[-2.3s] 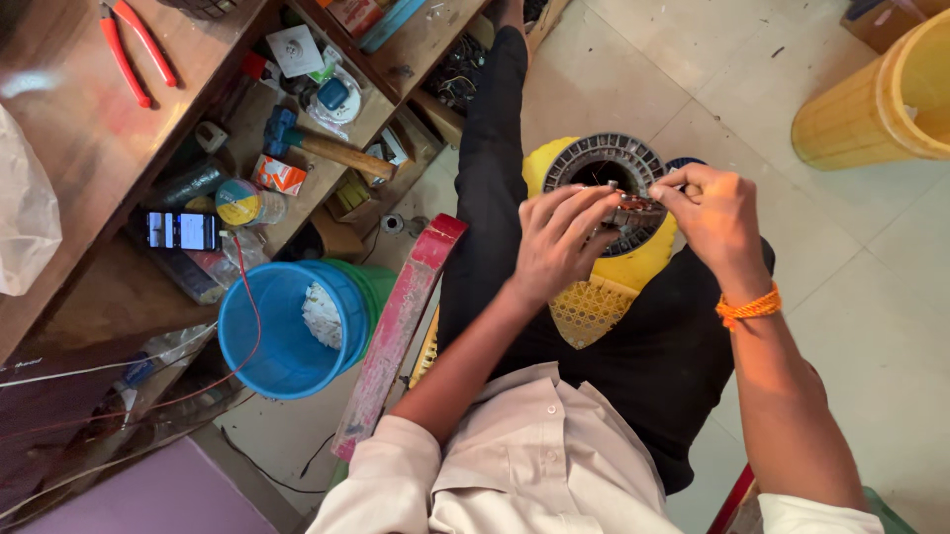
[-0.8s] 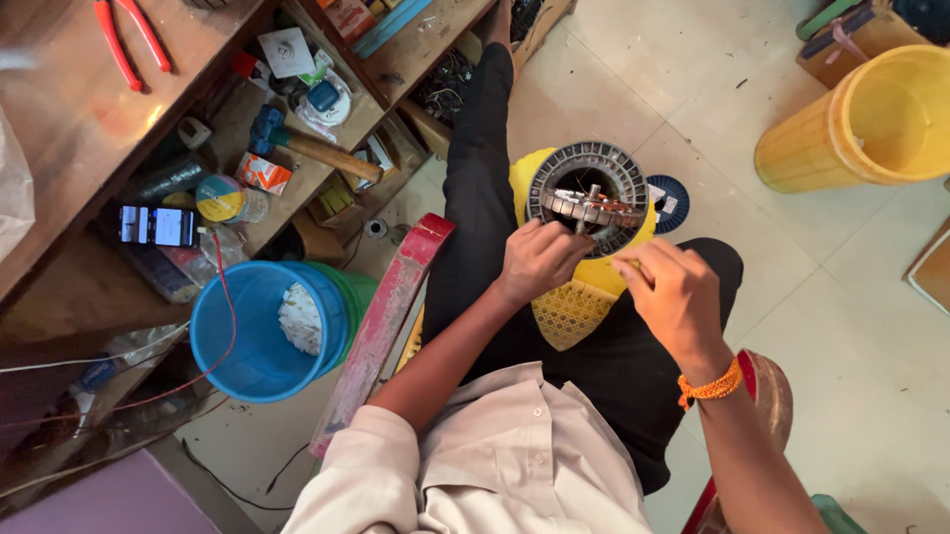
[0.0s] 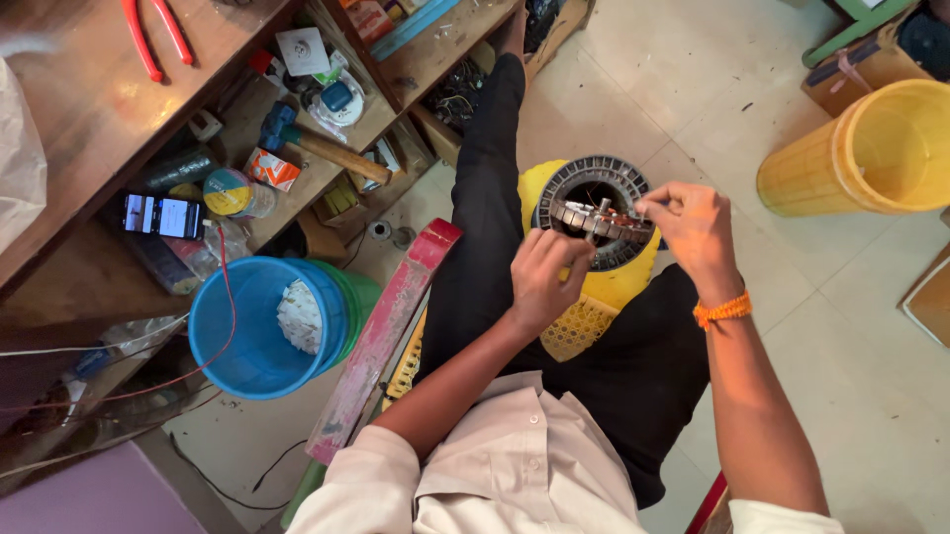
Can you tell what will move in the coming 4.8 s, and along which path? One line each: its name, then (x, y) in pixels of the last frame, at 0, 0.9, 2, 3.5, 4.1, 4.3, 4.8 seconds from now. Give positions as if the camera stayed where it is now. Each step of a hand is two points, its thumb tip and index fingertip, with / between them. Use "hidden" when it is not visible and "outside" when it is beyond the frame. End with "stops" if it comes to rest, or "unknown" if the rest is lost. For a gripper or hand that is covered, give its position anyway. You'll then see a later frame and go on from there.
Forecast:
left hand: (592, 243)/(585, 233) (586, 260)/(613, 251) (599, 240)/(589, 247) (598, 253)/(593, 247) (602, 233)/(592, 239) (602, 241)/(597, 234) (605, 247)/(621, 207)
right hand: (641, 202)/(649, 204) (604, 274)/(612, 272) (628, 196)/(632, 197) (628, 272)/(634, 267) (631, 198)/(636, 199) (649, 197)/(655, 197) (635, 243)/(638, 241)

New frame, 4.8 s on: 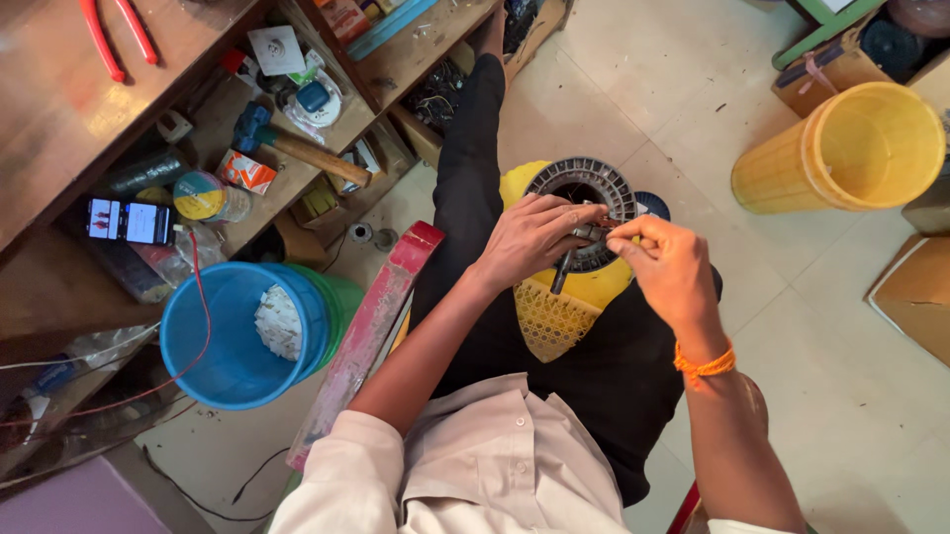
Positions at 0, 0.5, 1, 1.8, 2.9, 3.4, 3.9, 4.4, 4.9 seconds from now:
left hand: (586, 247)/(602, 208) (577, 258)/(608, 250) (586, 249)/(579, 248) (589, 248)/(599, 213) (577, 259)/(583, 252) (582, 241)/(573, 248) (580, 238)/(573, 240) (588, 249)/(602, 198) (580, 253)/(608, 242)
right hand: (616, 243)/(618, 241) (587, 288)/(589, 281) (603, 226)/(609, 225) (636, 213)/(640, 215) (615, 283)/(619, 278) (604, 199)/(608, 200) (620, 203)/(625, 203) (623, 239)/(624, 238) (595, 266)/(598, 261)

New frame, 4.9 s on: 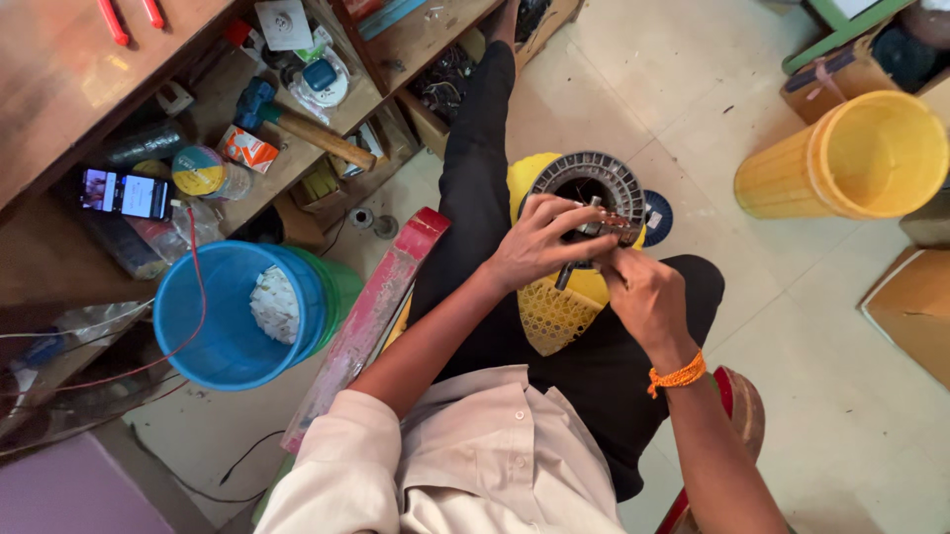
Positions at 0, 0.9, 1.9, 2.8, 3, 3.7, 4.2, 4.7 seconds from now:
left hand: (582, 248)/(612, 238) (589, 235)/(584, 240) (590, 237)/(615, 179) (595, 234)/(641, 172) (597, 231)/(645, 181) (568, 254)/(569, 246) (585, 234)/(582, 239) (591, 240)/(587, 231)
right hand: (598, 262)/(601, 257) (610, 190)/(613, 192) (645, 222)/(647, 223) (597, 264)/(597, 259) (588, 263)/(589, 258) (601, 264)/(605, 257) (614, 197)/(616, 195) (653, 191)/(657, 191)

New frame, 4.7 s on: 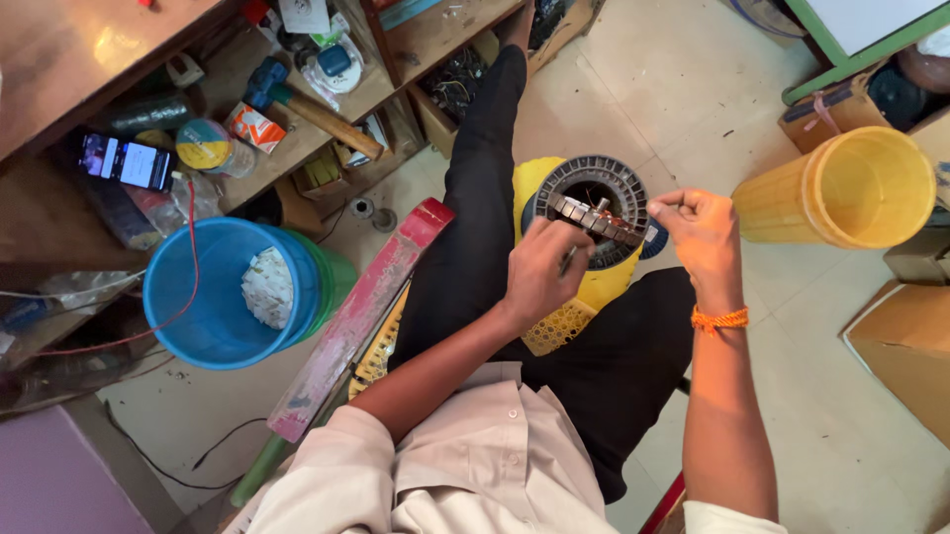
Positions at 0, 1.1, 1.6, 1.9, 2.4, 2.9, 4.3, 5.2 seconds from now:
left hand: (589, 246)/(587, 237) (582, 260)/(612, 253) (593, 253)/(587, 250) (589, 238)/(586, 243) (596, 232)/(593, 236) (594, 245)/(629, 197) (585, 244)/(573, 240) (589, 246)/(580, 241)
right hand: (653, 204)/(656, 204) (601, 275)/(603, 271) (611, 226)/(618, 224) (611, 210)/(615, 210) (620, 204)/(624, 204) (651, 231)/(652, 229) (628, 226)/(631, 224) (649, 215)/(653, 216)

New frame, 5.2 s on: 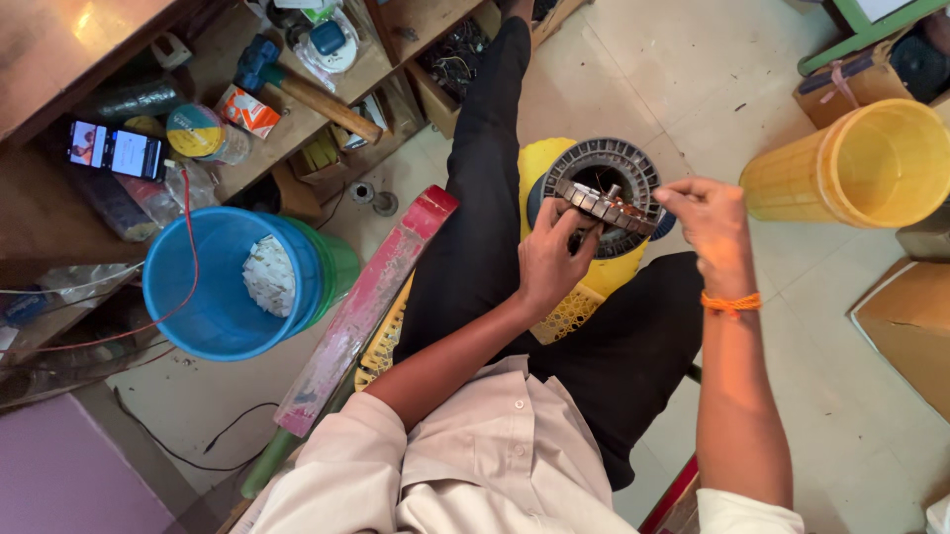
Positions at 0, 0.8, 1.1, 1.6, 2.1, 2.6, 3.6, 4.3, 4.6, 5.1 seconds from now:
left hand: (596, 230)/(587, 225) (600, 228)/(624, 194) (586, 234)/(629, 226) (591, 238)/(596, 231) (594, 229)/(586, 221) (595, 235)/(601, 213) (586, 241)/(628, 236) (592, 232)/(586, 229) (599, 224)/(591, 219) (614, 238)/(650, 185)
right hand: (658, 197)/(661, 197) (617, 260)/(619, 251) (600, 247)/(601, 239) (618, 267)/(623, 264) (630, 188)/(632, 188) (657, 193)/(660, 192) (614, 252)/(620, 253) (626, 192)/(629, 191) (640, 185)/(645, 186) (672, 220)/(674, 220)

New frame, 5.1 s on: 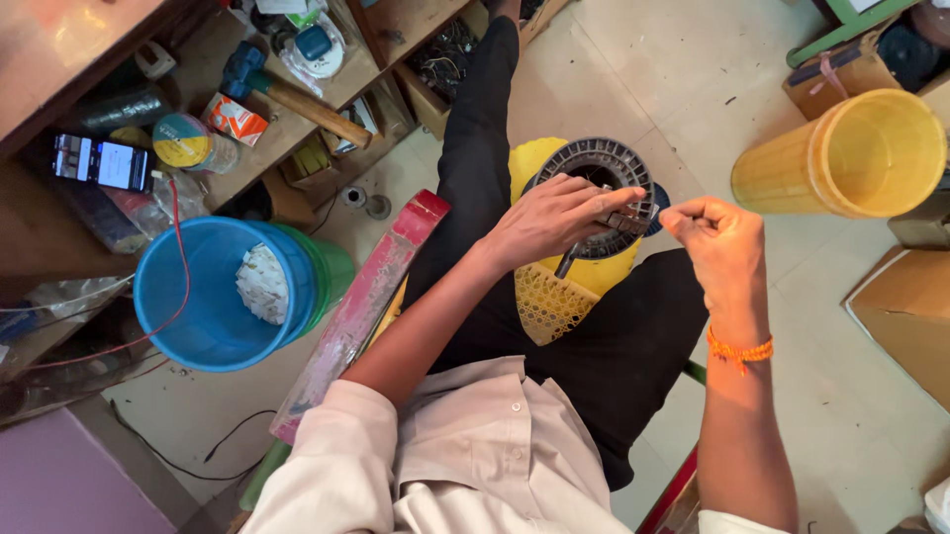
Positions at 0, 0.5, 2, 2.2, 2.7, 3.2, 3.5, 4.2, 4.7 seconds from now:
metal fan stator with copper windings: (603, 217) (595, 218) (584, 196) (585, 199) (588, 201) (600, 204) (606, 215) (596, 214) (597, 202)
left hand: (608, 236)/(642, 183) (606, 235)/(632, 208) (598, 233)/(594, 212) (587, 224)/(587, 213) (598, 228)/(594, 230) (601, 226)/(594, 221) (609, 235)/(635, 182) (603, 231)/(635, 203) (583, 245)/(605, 236)
right hand: (665, 216)/(667, 216) (638, 242)/(637, 236) (616, 206)/(623, 207) (613, 207)/(620, 206) (613, 205)/(622, 201) (638, 187)/(645, 187) (652, 208)/(654, 210) (629, 235)/(632, 233) (606, 265)/(607, 260)

